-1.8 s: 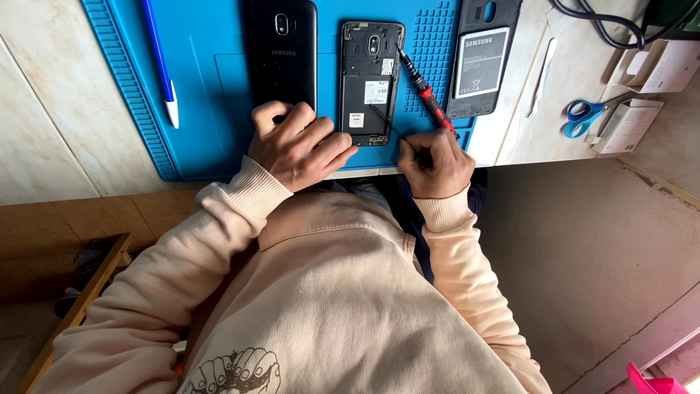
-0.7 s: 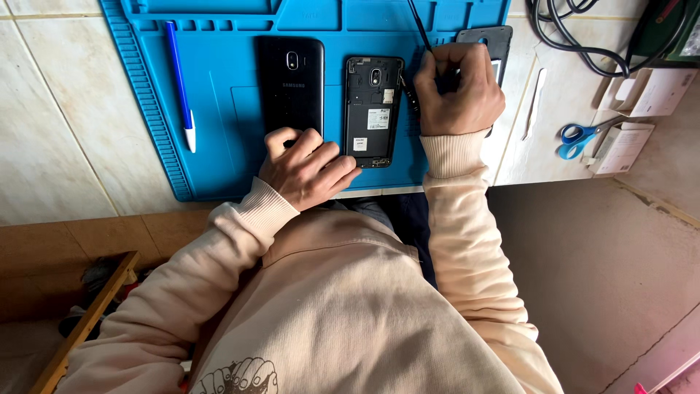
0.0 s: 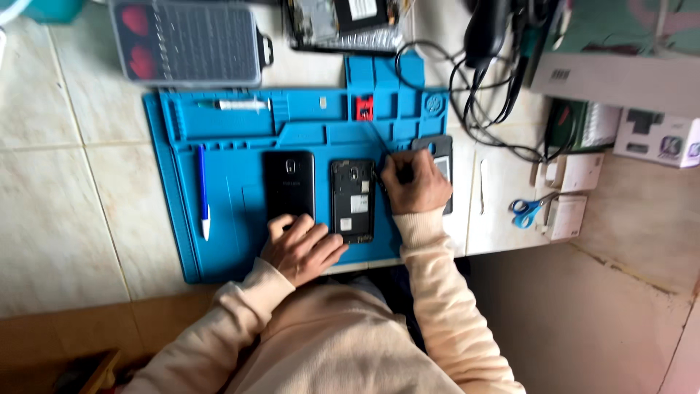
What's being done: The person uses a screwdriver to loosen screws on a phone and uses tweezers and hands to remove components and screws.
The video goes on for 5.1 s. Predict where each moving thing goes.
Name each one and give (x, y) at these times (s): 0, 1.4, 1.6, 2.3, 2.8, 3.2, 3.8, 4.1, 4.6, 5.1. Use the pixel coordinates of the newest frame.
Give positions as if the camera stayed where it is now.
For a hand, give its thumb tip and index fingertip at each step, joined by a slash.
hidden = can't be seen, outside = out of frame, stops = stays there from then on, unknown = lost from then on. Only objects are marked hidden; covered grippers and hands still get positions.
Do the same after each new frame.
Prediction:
red and black screwdriver: (388, 201) (388, 201) (388, 201) (388, 201) (397, 206) (408, 208) (405, 195) (404, 193) (397, 197) (395, 208)
black tweezers: (382, 143) (380, 145) (388, 155) (390, 212) stops
left hand: (345, 240)/(331, 247) (349, 241)/(333, 245) (347, 243)/(332, 249) (337, 236)/(331, 240) (339, 235)/(334, 240) (323, 236)/(323, 243) (319, 230)/(306, 205) (312, 231)/(326, 211) (345, 240)/(342, 220) (342, 233)/(345, 223)
right hand: (387, 160)/(399, 165) (385, 162)/(394, 168) (393, 172)/(401, 174) (393, 229)/(406, 232) (409, 231)/(425, 231) (439, 228)/(436, 225) (406, 226)/(410, 205) (407, 226)/(413, 201) (403, 228)/(408, 205) (415, 238)/(416, 221)

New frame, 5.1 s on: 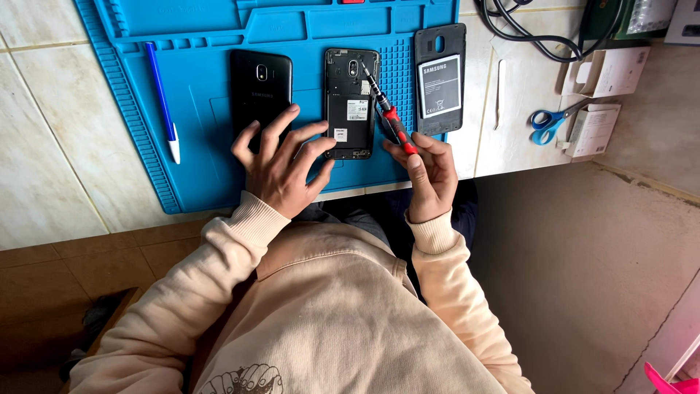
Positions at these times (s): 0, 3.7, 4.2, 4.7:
red and black screwdriver: (390, 114) (407, 179) (406, 179) (390, 170)
opened phone without back cover: (351, 104) (339, 89) hidden hidden
left hand: (331, 156)/(333, 142) (305, 46)/(327, 44) unknown
right hand: (415, 157)/(417, 139) (422, 192)/(444, 200) (420, 190)/(442, 199) (399, 185)/(416, 185)

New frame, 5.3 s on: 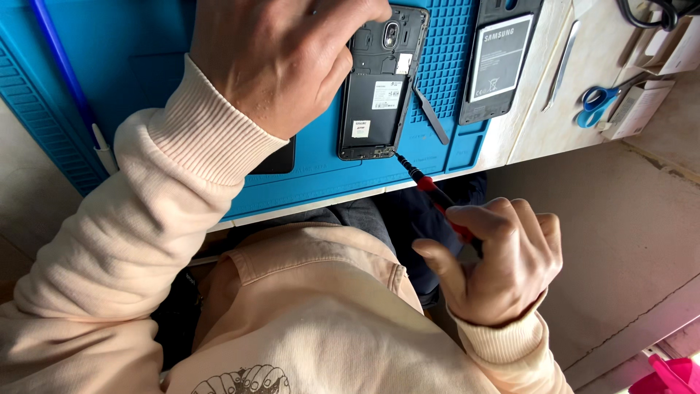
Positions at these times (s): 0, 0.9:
right hand: (426, 226)/(456, 216) (432, 217)/(476, 209)

